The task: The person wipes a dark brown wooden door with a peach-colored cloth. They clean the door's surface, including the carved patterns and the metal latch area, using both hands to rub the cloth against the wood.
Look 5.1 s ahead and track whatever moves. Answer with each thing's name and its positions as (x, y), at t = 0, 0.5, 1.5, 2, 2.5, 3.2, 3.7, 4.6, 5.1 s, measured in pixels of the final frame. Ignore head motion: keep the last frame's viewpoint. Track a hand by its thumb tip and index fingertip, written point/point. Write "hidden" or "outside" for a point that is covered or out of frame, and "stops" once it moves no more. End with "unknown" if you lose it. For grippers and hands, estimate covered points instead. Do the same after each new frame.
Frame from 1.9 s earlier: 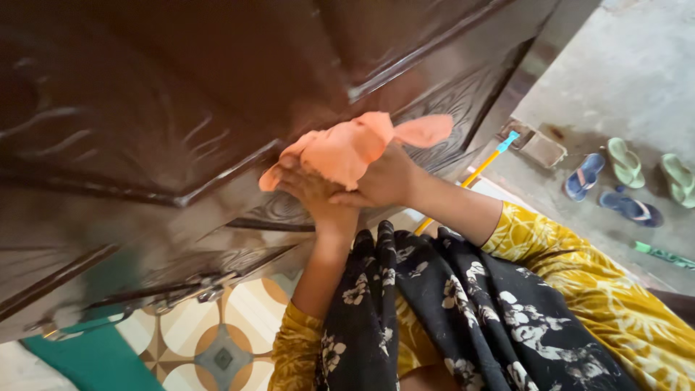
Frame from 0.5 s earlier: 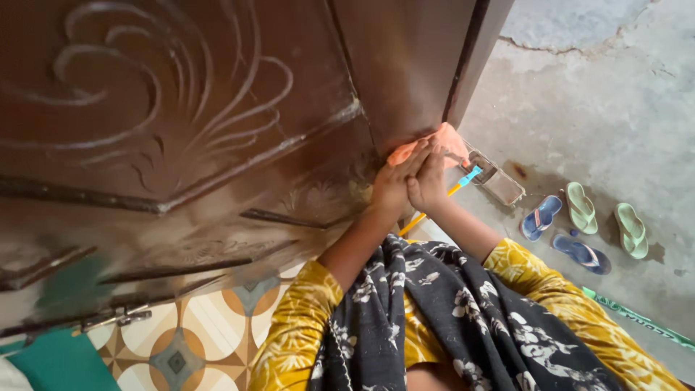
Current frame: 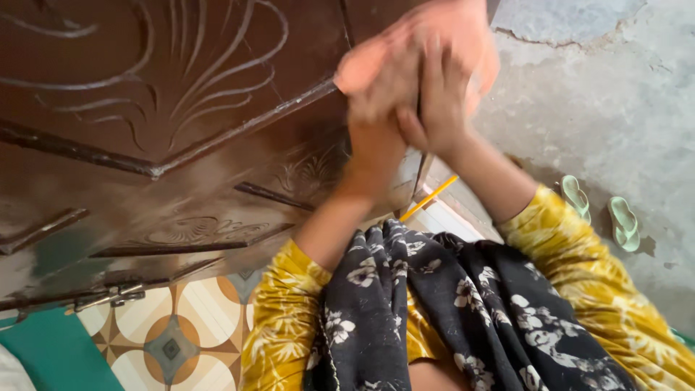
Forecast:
peach-colored cloth: (429, 43) (483, 128) (473, 80) (498, 160) (484, 139) (539, 168) (486, 206) (362, 228) (634, 174)
left hand: (405, 102)/(407, 63) (448, 140)/(459, 114) (435, 113)/(448, 77) (466, 176)/(479, 152) (459, 163)/(474, 141) (486, 186)/(508, 164) (447, 225)/(457, 206) (375, 241)/(346, 235) (588, 208)/(619, 180)
right hand: (403, 114)/(431, 54) (428, 169)/(457, 124) (429, 130)/(464, 85) (455, 191)/(473, 160) (453, 166)/(468, 140) (489, 204)/(523, 160) (439, 241)/(473, 205) (386, 244)/(391, 220) (609, 200)/(632, 190)

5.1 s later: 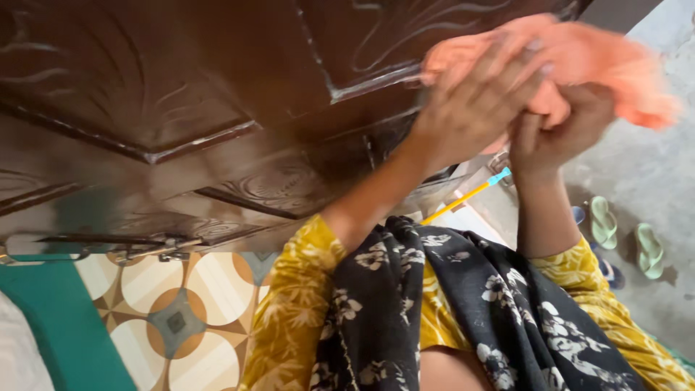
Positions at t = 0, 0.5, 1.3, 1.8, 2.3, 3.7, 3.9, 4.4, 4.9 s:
peach-colored cloth: (559, 60) (559, 100) (307, 191) (279, 174) (433, 146) (267, 233) (198, 264) (49, 298) (61, 275)
left hand: (506, 104)/(537, 61) (497, 140)/(530, 110) (302, 201)/(272, 185) (296, 189)/(246, 175) (407, 170)/(404, 145) (257, 264)/(232, 257) (183, 276)/(170, 262) (68, 311)/(19, 306) (81, 291)/(23, 285)
right hand: (533, 98)/(558, 86) (526, 129)/(548, 106) (299, 224)/(286, 204) (276, 193)/(268, 180) (415, 168)/(415, 145) (279, 252)/(272, 230) (199, 289)/(182, 267) (51, 320)/(20, 312) (71, 296)/(42, 288)

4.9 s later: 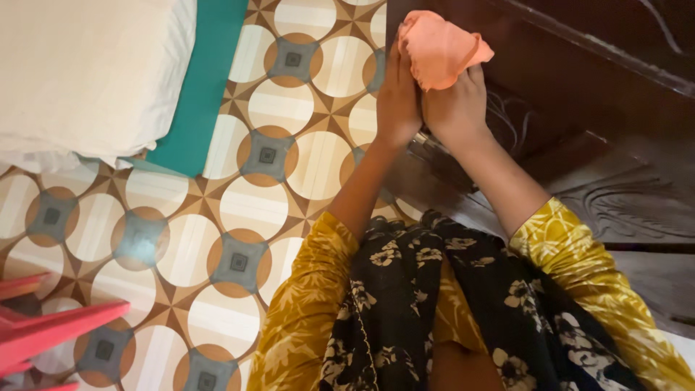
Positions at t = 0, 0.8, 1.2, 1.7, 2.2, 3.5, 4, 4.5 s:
peach-colored cloth: (440, 49) (591, 57) (598, 146) (670, 148) (597, 161) (573, 133) (628, 160) (542, 175)
left hand: (419, 78)/(406, 34) (563, 51)/(568, 36) (577, 149)/(585, 130) (661, 152)/(691, 126) (581, 158)/(588, 150) (544, 141)/(568, 118) (568, 200)/(590, 191) (442, 231)/(461, 227)
right hand: (426, 75)/(425, 49) (551, 80)/(588, 38) (566, 152)/(591, 152) (631, 149)/(679, 135) (561, 165)/(590, 162) (546, 147)/(563, 127) (577, 163)/(601, 137) (537, 179)/(556, 162)

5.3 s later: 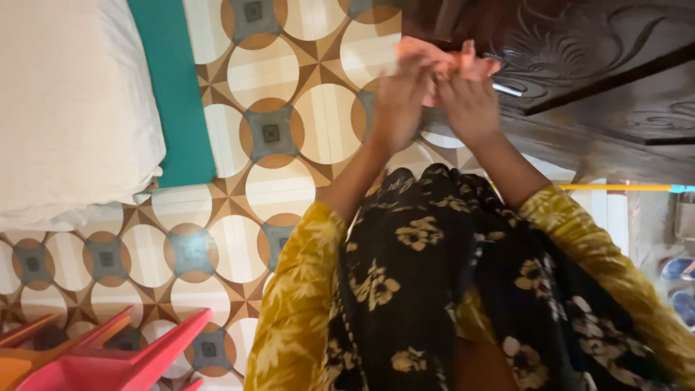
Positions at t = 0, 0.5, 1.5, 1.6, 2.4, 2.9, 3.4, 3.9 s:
peach-colored cloth: (447, 65) (549, 86) (644, 79) (643, 77) (594, 34) (583, 43) (601, 45) (618, 55)
left hand: (420, 95)/(429, 65) (492, 102)/(507, 75) (598, 92)/(604, 81) (600, 91)/(607, 79) (551, 48)/(558, 37) (568, 72)/(568, 62) (565, 74)/(580, 48) (546, 87)/(556, 69)
right hand: (448, 95)/(445, 76) (505, 111)/(511, 103) (588, 106)/(602, 95) (589, 106)/(605, 96) (539, 73)/(546, 61) (557, 88)/(573, 61) (566, 86)/(578, 74) (564, 81)/(578, 65)

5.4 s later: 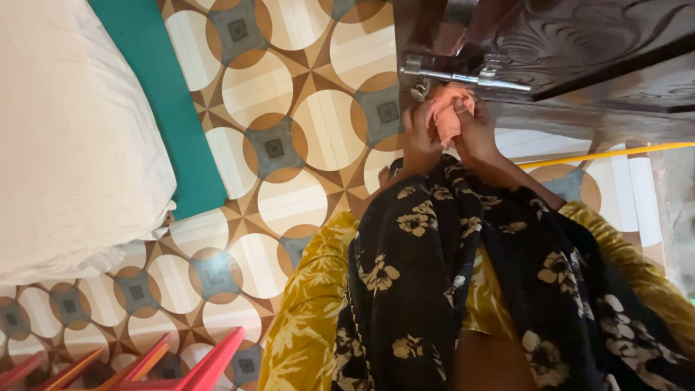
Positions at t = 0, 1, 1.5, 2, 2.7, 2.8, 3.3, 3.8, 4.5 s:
peach-colored cloth: (448, 109) (454, 94) (463, 80) (495, 84) (512, 23) (521, 19) outside outside outside
left hand: (447, 127)/(434, 100) (438, 120)/(443, 97) (441, 111)/(432, 71) (478, 116)/(491, 94) (483, 73)/(490, 55) (496, 67)/(505, 51) (610, 10)/outside outside outside
right hand: (461, 103)/(457, 95) (447, 105)/(452, 84) (446, 110)/(450, 82) (485, 106)/(507, 86) (494, 65)/(501, 24) (509, 59)/(516, 23) outside outside outside

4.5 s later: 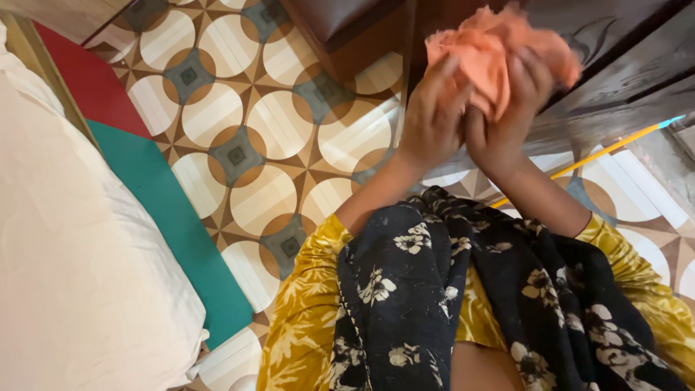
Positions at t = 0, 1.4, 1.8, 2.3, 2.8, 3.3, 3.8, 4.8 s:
peach-colored cloth: (494, 56) (448, 94) (452, 59) (450, 103) (456, 90) (465, 74) outside outside
left hand: (468, 113)/(465, 91) (434, 113)/(427, 92) (429, 91)/(430, 54) (432, 113)/(434, 92) (443, 111)/(438, 82) (454, 104)/(446, 71) (465, 49)/(466, 3) (587, 47)/(614, 9)
right hand: (475, 106)/(502, 75) (448, 110)/(458, 89) (463, 89)/(472, 50) (451, 110)/(463, 86) (453, 99)/(474, 71) (459, 96)/(476, 67) (443, 62)/outside (631, 28)/outside

